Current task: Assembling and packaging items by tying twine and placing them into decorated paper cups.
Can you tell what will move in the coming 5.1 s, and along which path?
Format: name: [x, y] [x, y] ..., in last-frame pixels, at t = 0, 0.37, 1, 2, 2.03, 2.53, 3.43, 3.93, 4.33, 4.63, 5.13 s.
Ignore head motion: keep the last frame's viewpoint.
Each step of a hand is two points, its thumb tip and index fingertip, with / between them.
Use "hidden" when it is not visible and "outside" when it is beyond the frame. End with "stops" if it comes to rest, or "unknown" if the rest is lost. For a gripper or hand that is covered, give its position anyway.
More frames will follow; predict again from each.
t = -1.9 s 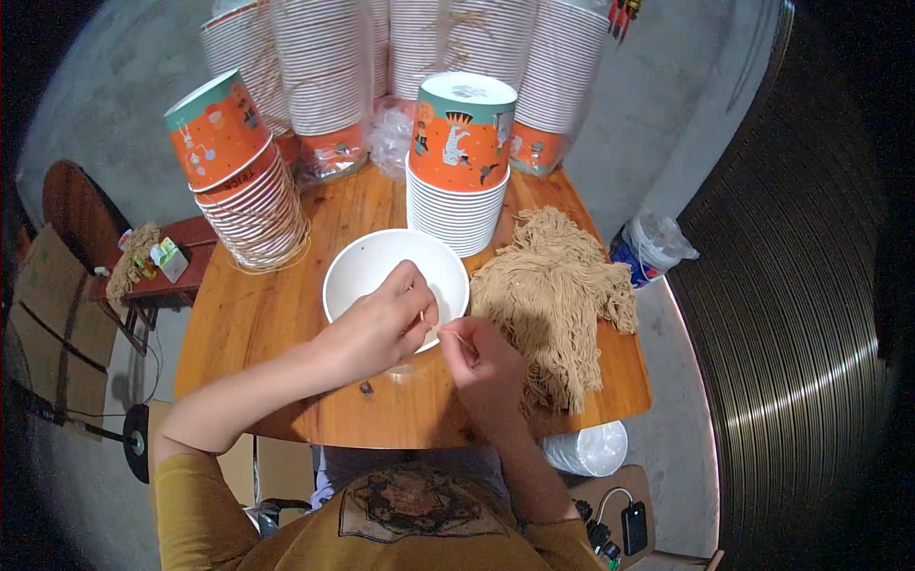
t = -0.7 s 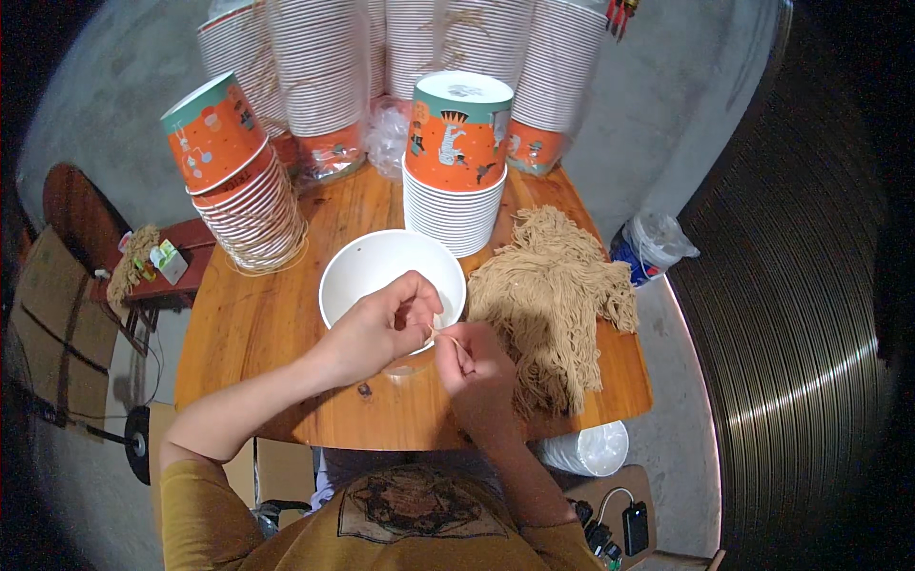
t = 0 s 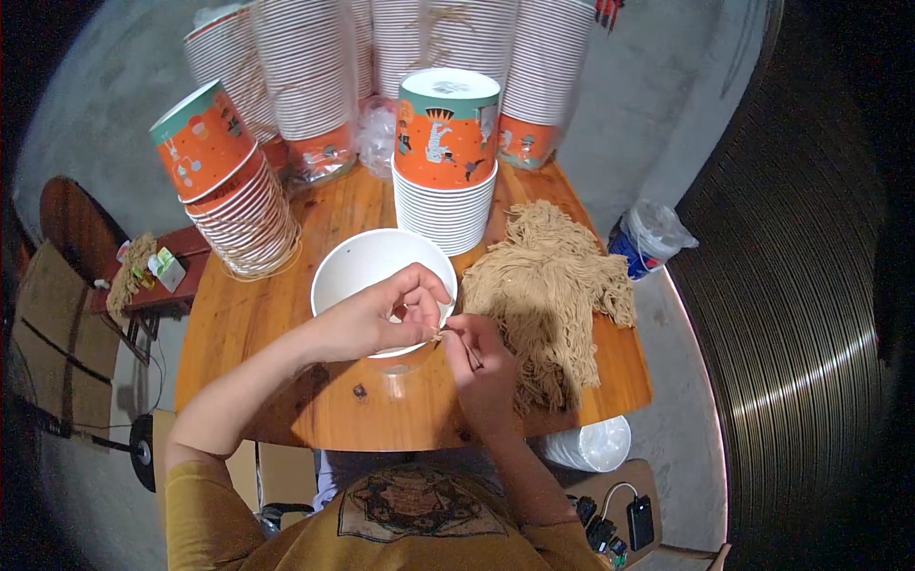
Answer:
orange Halloween paper cup: [383, 287] [383, 287] [383, 287] [390, 287] [391, 286] [382, 280] [402, 308] [388, 303] [387, 305] [379, 301] [325, 303]
strand of tan twine: [442, 333] [438, 337] [432, 340] [431, 346] [430, 345] [422, 345] [373, 315] [381, 308] [383, 310] [377, 283] [393, 284]
left hand: [433, 334]/[445, 306] [432, 340]/[445, 309] [420, 325]/[416, 321] [420, 320]/[413, 319] [420, 320]/[413, 319] [407, 318]/[404, 308] [364, 330]/[357, 322] [348, 369]/[343, 349] [341, 376]/[339, 360] [305, 331]/[314, 319] [287, 261]/[296, 242]
right hand: [449, 334]/[450, 328] [441, 344]/[441, 337] [447, 346]/[447, 340] [436, 353]/[441, 348] [434, 353]/[441, 348] [438, 364]/[446, 354] [385, 308]/[394, 306] [398, 292]/[402, 290] [404, 298]/[406, 297] [408, 267]/[410, 268] [462, 272]/[444, 279]

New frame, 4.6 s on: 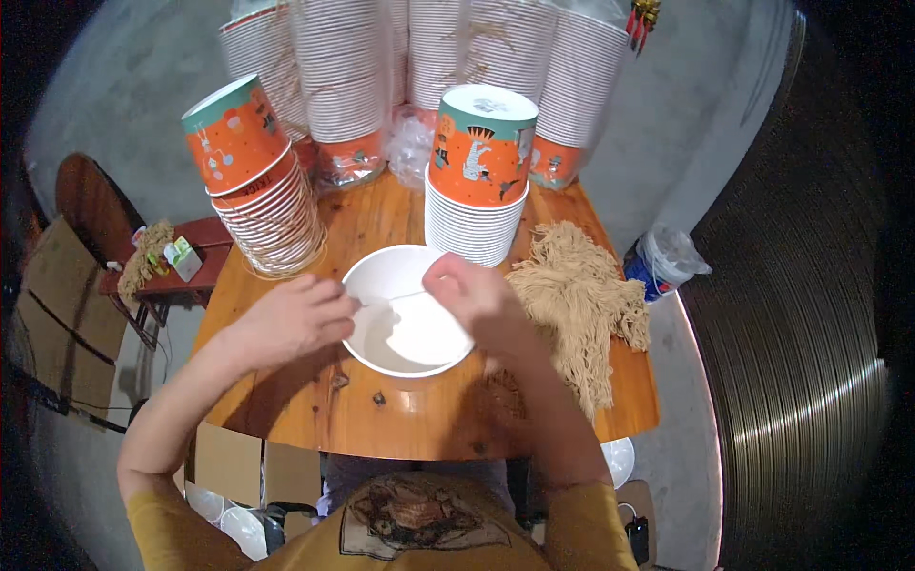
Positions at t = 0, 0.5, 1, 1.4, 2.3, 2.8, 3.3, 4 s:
orange Halloween paper cup: [407, 313] [351, 311] [367, 298] [367, 298] [372, 297] [384, 294] stops
strand of tan twine: [407, 295] [429, 299] [428, 370] [435, 369] [449, 341] [456, 306] [454, 305] [433, 313]
left hand: [331, 337]/[341, 326] [316, 265]/[328, 248] [416, 391]/[419, 373] [370, 418]/[368, 413] [330, 356]/[347, 337] [384, 355]/[409, 327] [390, 344]/[411, 319] [407, 322]/[399, 325]
right hand: [440, 282]/[441, 283] [497, 292]/[479, 298] [445, 306]/[423, 307] [473, 345]/[475, 335] [414, 386]/[417, 390] [427, 359]/[435, 362] [419, 349]/[429, 353] [429, 339]/[433, 336]

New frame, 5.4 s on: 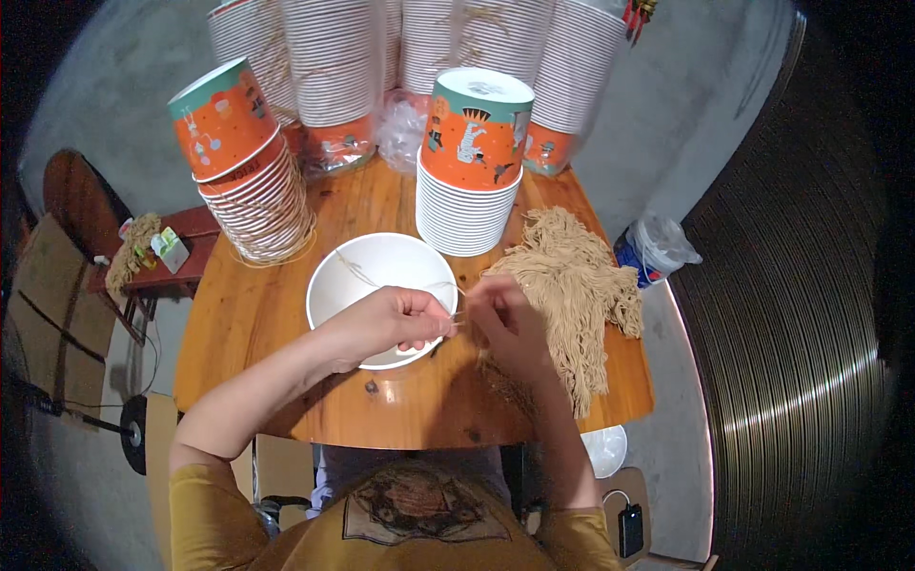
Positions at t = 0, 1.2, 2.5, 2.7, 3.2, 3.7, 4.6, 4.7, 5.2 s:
strand of tan twine: [456, 295] [451, 326] [445, 330] [446, 329] [454, 326] [459, 324] [453, 327] [451, 327] [452, 334]
left hand: [453, 330]/[448, 337] [434, 335]/[445, 318] [434, 332]/[431, 327] [437, 335]/[438, 323] [449, 336]/[453, 305] [450, 331]/[449, 305] [444, 331]/[448, 310] [437, 328]/[441, 312] [432, 328]/[434, 327]
right hand: [471, 307]/[467, 300] [455, 331]/[458, 325] [449, 336]/[456, 336] [451, 337]/[458, 336] [460, 329]/[465, 330] [462, 333]/[466, 318] [463, 335]/[467, 330] [462, 336]/[466, 332] [463, 344]/[468, 336]

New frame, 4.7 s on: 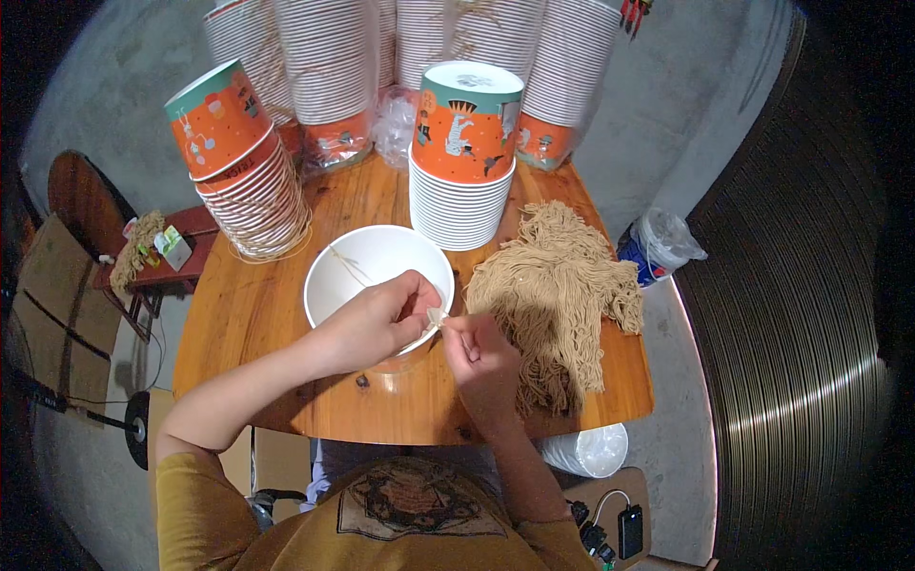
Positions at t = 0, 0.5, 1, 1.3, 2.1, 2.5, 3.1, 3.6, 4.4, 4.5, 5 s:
orange Halloween paper cup: [379, 290] [379, 290] [379, 290] [379, 290] [375, 284] [372, 284] [409, 306] [401, 300] [381, 302] [374, 300] [211, 332]
strand of tan twine: [439, 321] [440, 329] [433, 327] [436, 333] [431, 337] [429, 335] [415, 312] [407, 301] [384, 300] [411, 297] [237, 300]
left hand: [424, 322]/[428, 306] [419, 322]/[420, 321] [420, 324]/[422, 323] [422, 321]/[417, 320] [410, 317]/[407, 316] [410, 315]/[406, 310] [364, 367]/[373, 355] [374, 337]/[390, 329] [370, 377]/[372, 359] [351, 374]/[355, 355] [196, 298]/[201, 284]
right hand: [451, 331]/[454, 326] [451, 339]/[456, 331] [440, 336]/[444, 324] [443, 344]/[451, 338] [441, 356]/[449, 346] [444, 358]/[447, 358] [406, 323]/[409, 313] [409, 308]/[409, 305] [398, 285]/[407, 284] [412, 286]/[412, 277] [293, 338]/[298, 321]

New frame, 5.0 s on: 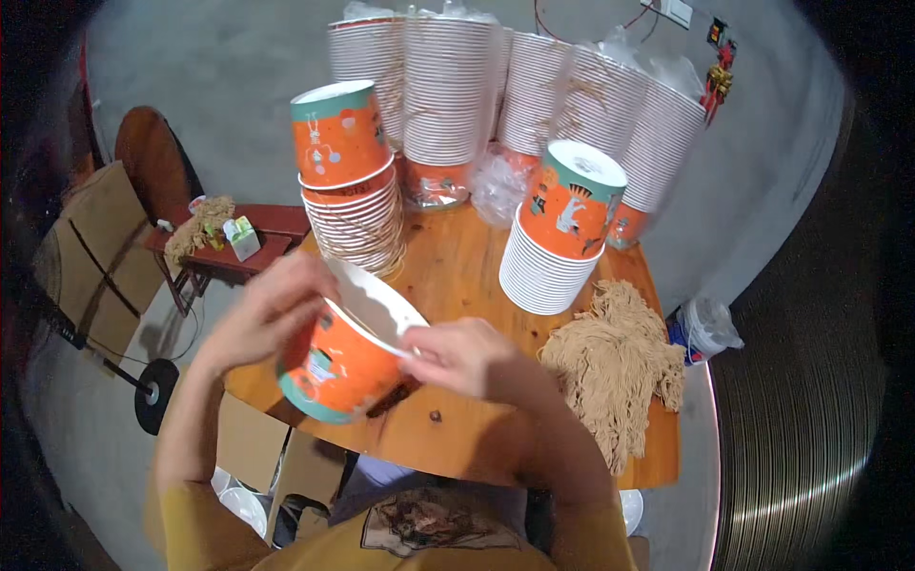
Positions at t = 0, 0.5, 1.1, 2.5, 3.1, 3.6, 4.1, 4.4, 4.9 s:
orange Halloween paper cup: [347, 345] [305, 84] [344, 129] stops
orange Halloween paper cup: [573, 200] [573, 200] [573, 200] [684, 200] [473, 331] stops
strand of tan twine: hidden hidden hidden hidden hidden hidden hidden [543, 358] [538, 426]
left hand: [315, 305]/[325, 293] [190, 299]/[192, 284] [292, 332]/[297, 321] [582, 298]/[591, 256] [465, 398]/[477, 386] [499, 441]/[526, 420] [548, 377]/[544, 364] [544, 370]/[537, 372] [531, 422]/[530, 426]
right hand: [405, 366]/[410, 351] [355, 104]/[355, 118] [385, 155]/[387, 169] [738, 270]/[740, 268] [594, 376]/[590, 369] [580, 383]/[577, 368] [592, 397]/[593, 389] [589, 404]/[586, 398] [551, 429]/[550, 410]

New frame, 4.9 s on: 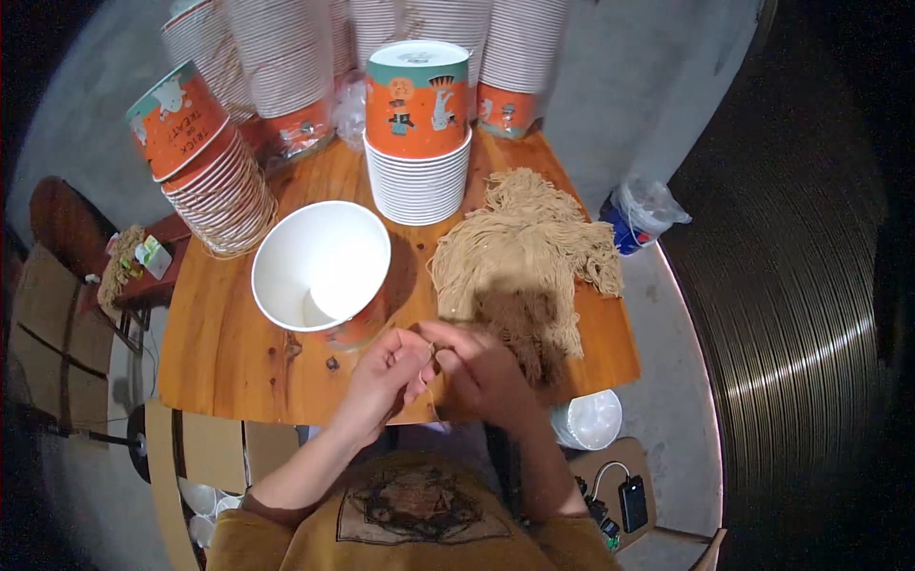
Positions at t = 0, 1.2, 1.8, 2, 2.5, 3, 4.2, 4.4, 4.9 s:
strand of tan twine: [433, 350] [347, 383] [340, 394] [350, 393] [379, 336] [377, 330] [359, 317] [361, 312] [354, 284]
left hand: [424, 347]/[426, 352] [343, 388]/[339, 374] [339, 397]/[334, 386] [343, 398]/[341, 388] [328, 335]/[333, 306] [339, 330]/[351, 307] [355, 298]/[360, 300] [362, 298]/[357, 306] [348, 274]/[348, 269]
right hand: [448, 350]/[441, 329] [356, 395]/[358, 384] [350, 402]/[355, 393] [358, 398]/[365, 391] [369, 336]/[381, 334] [364, 325]/[377, 317] [366, 316]/[377, 309] [369, 312]/[378, 309] [358, 296]/[359, 294]

